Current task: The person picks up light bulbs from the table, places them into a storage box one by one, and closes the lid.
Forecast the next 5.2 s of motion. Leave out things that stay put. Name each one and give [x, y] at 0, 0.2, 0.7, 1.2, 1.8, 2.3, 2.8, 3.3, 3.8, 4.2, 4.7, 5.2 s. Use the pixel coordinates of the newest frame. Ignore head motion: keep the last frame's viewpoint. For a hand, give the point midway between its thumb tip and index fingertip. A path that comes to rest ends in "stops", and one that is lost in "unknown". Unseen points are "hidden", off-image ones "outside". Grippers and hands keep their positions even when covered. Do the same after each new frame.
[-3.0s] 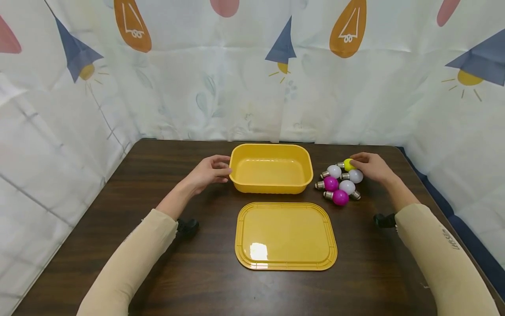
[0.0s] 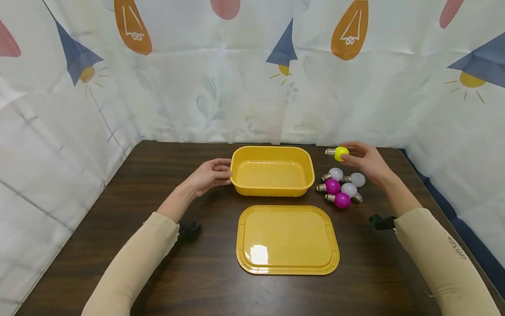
yellow light bulb: [339, 154] [335, 154] [324, 155] [312, 159] [296, 160] [287, 161] [278, 161] [272, 161] [265, 164] [262, 165] stops
right hand: [335, 150] [331, 151] [319, 153] [307, 157] [290, 158] [280, 158] [271, 158] [265, 160] [257, 162] [254, 163] stops

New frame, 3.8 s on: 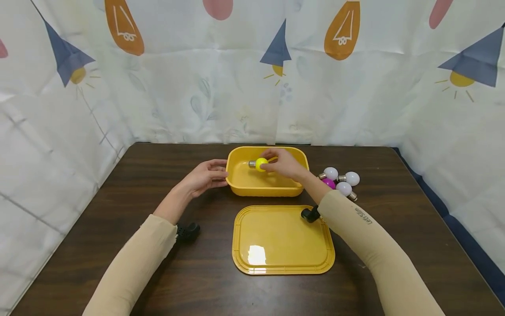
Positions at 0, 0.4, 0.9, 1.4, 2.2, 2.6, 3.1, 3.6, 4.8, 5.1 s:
yellow light bulb: [260, 164] [257, 165] [254, 166] [254, 168] [250, 168] [252, 164] stops
right hand: [252, 163] [249, 163] [246, 165] [247, 166] [245, 166] [249, 162] [263, 157] [278, 160] [337, 165] [346, 164]

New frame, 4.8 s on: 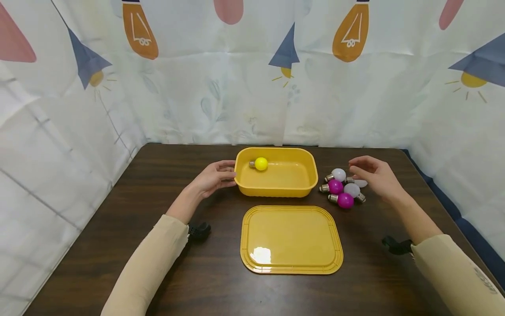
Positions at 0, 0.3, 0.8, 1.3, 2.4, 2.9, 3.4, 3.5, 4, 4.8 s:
white light bulb: [358, 182] [358, 182] [358, 182] [358, 182] [359, 180] [359, 180] [360, 179] [361, 178] [364, 173] [363, 163]
right hand: [345, 166] [354, 165] [363, 170] [361, 172] [354, 175] [355, 176] [356, 175] [356, 175] [359, 170] [358, 159]

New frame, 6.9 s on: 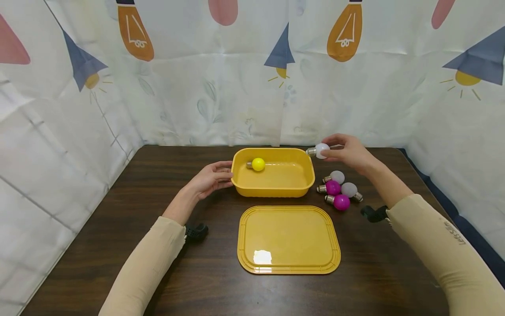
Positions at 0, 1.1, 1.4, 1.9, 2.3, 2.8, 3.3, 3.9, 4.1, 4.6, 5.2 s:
white light bulb: [320, 151] [297, 158] [290, 160] [278, 163] [273, 166] [268, 168] [264, 171] [260, 174] [259, 175] [256, 175] [255, 174]
right hand: [315, 148] [291, 155] [284, 157] [272, 161] [266, 164] [261, 167] [257, 170] [253, 173] stops

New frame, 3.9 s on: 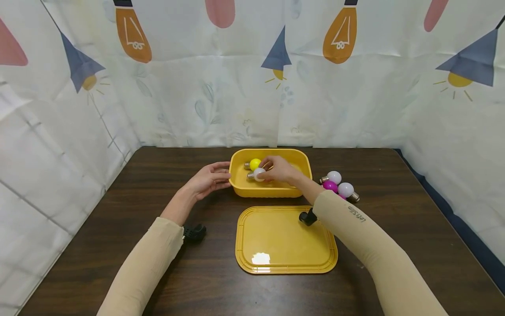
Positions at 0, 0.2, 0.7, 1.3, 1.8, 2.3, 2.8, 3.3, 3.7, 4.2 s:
right hand: [251, 173] [249, 174] [247, 175] [250, 174] [257, 170] [268, 169] [276, 168] [290, 167] [302, 172] [318, 181]

